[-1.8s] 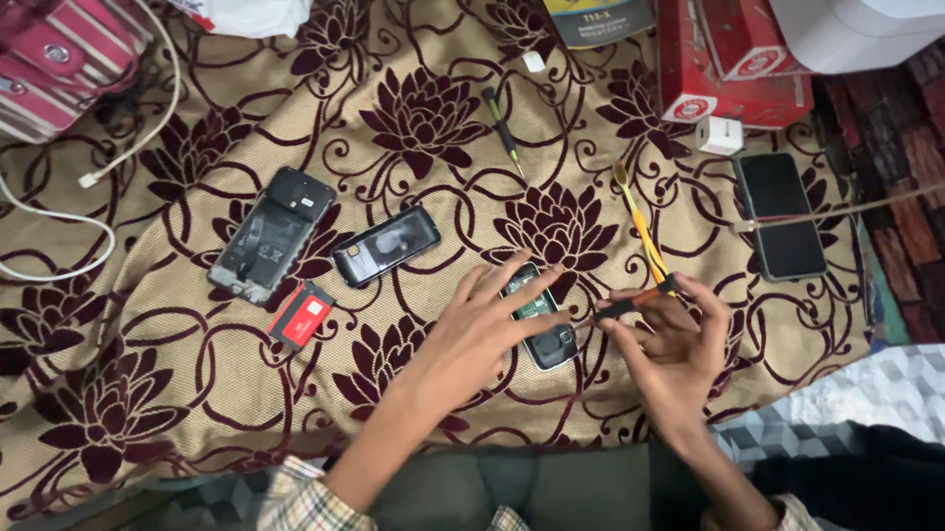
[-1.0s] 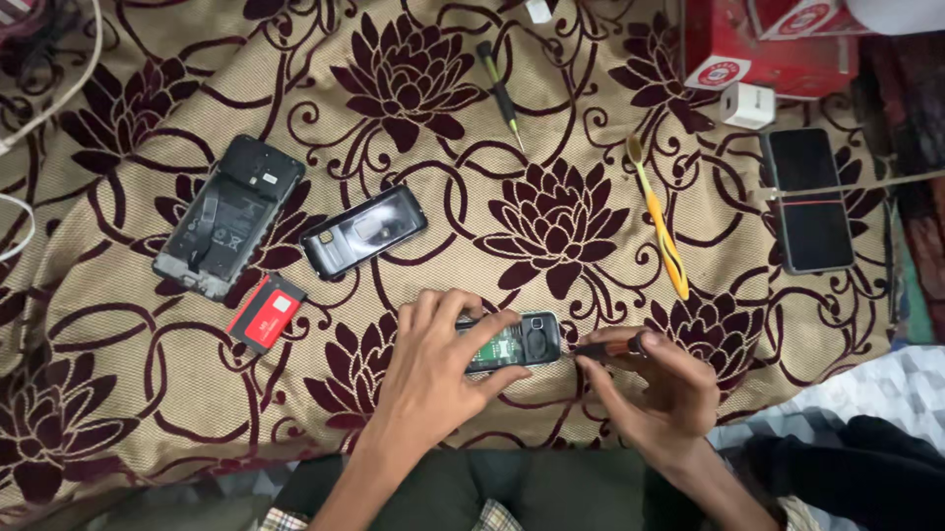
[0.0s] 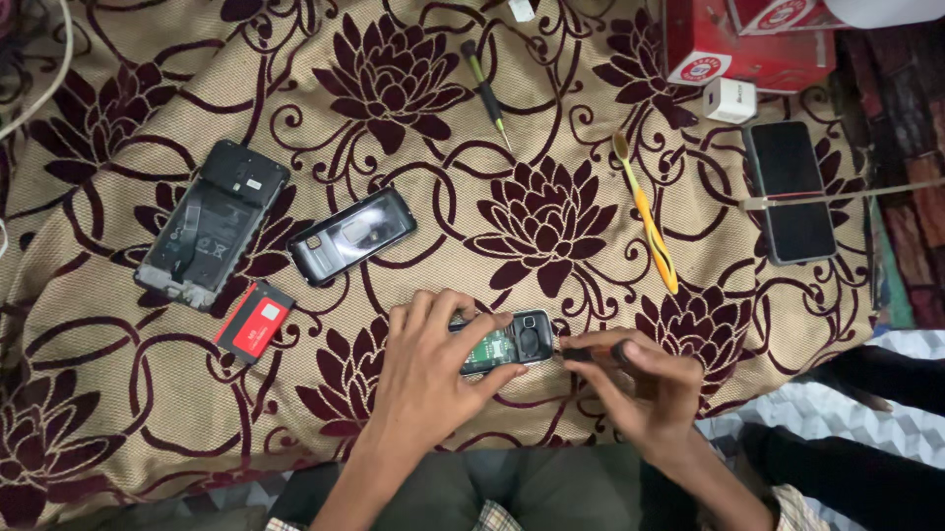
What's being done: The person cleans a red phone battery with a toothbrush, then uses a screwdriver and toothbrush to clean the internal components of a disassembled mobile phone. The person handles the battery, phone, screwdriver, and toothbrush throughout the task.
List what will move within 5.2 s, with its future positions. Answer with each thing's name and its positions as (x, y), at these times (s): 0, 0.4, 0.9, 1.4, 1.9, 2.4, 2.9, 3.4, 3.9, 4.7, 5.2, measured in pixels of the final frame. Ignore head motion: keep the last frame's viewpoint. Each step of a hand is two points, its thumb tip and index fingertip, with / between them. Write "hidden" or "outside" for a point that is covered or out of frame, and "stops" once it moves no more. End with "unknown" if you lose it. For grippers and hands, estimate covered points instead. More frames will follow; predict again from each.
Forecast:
orange and black screwdriver: (591, 353) (575, 366) (586, 352) (581, 358) (577, 350) (566, 355) (564, 363) (561, 362) (557, 361) (565, 349) (564, 344)
left hand: (523, 373)/(503, 319) (522, 372)/(504, 317) (522, 372)/(502, 319) (523, 375)/(505, 320) (517, 377)/(502, 318) (507, 363)/(510, 307) stops
right hand: (576, 373)/(630, 341) (568, 383)/(594, 365) (580, 372)/(628, 340) (582, 373)/(608, 350) (574, 375)/(603, 346) (554, 386)/(587, 343) (550, 382)/(583, 350) (556, 380)/(563, 361) (564, 375)/(582, 346) (559, 372)/(566, 336) (562, 370)/(587, 326)

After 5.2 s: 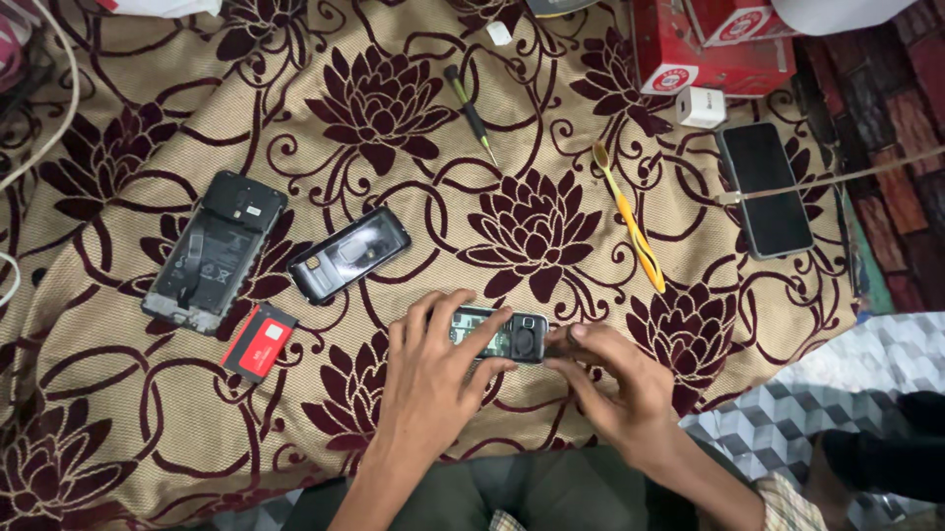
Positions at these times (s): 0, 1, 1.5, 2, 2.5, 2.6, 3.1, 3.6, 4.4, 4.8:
small opened phone with green circuit board: (498, 333) (497, 336) (497, 335) (496, 336) (495, 337) (495, 335) (506, 333) (506, 333) (517, 336) (514, 340)
orange and black screwdriver: (560, 344) (556, 338) (556, 348) (567, 352) (598, 350) (601, 348) (613, 345) (605, 337) (606, 288) (578, 278)
left hand: (509, 363)/(506, 310) (506, 363)/(505, 313) (507, 363)/(504, 313) (507, 365)/(504, 312) (542, 413)/(525, 349) (546, 419)/(532, 363) (506, 357)/(506, 354) (391, 245)/(405, 227) (525, 415)/(500, 320) (527, 417)/(485, 319)
right hand: (560, 370)/(579, 325) (564, 358)/(579, 314) (554, 370)/(578, 332) (563, 375)/(589, 334) (584, 379)/(644, 328) (586, 378)/(648, 323) (593, 368)/(658, 310) (603, 370)/(653, 306) (599, 319)/(645, 244) (577, 357)/(554, 322)

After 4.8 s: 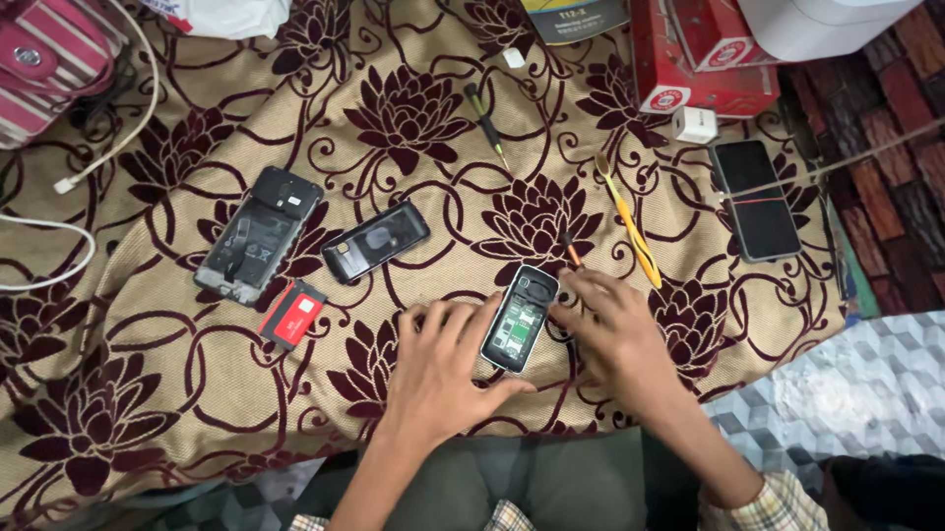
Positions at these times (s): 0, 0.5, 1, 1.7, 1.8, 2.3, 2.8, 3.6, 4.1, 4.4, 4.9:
small opened phone with green circuit board: (520, 319) (522, 321) (520, 324) (507, 341) stops
yellow toothbrush: (629, 220) (629, 220) (621, 222) (571, 373) (569, 366) (572, 355) (574, 330) (570, 325) (566, 321) (558, 330) (571, 368)
left hand: (530, 386)/(494, 296) (514, 371)/(493, 290) (523, 356)/(538, 296) (497, 375)/(474, 318) stops
right hand: (577, 337)/(556, 301) (544, 364)/(523, 340) (615, 235)/(631, 217) (568, 374)/(563, 358) (564, 370)/(561, 353) (570, 361)/(563, 350) (573, 334)/(560, 328) (567, 328)/(554, 326) (564, 324)/(557, 320) (562, 335)/(551, 322) (576, 374)/(567, 361)

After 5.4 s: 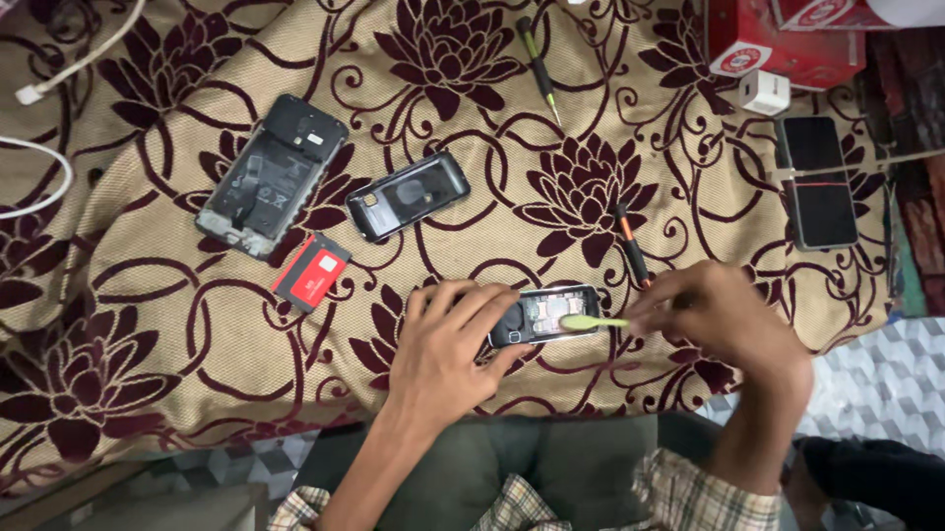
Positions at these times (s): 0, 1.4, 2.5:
yellow toothbrush: (639, 322) (622, 298) (644, 338)
right hand: (634, 324)/(627, 316) (628, 302)/(608, 301) (647, 345)/(649, 323)

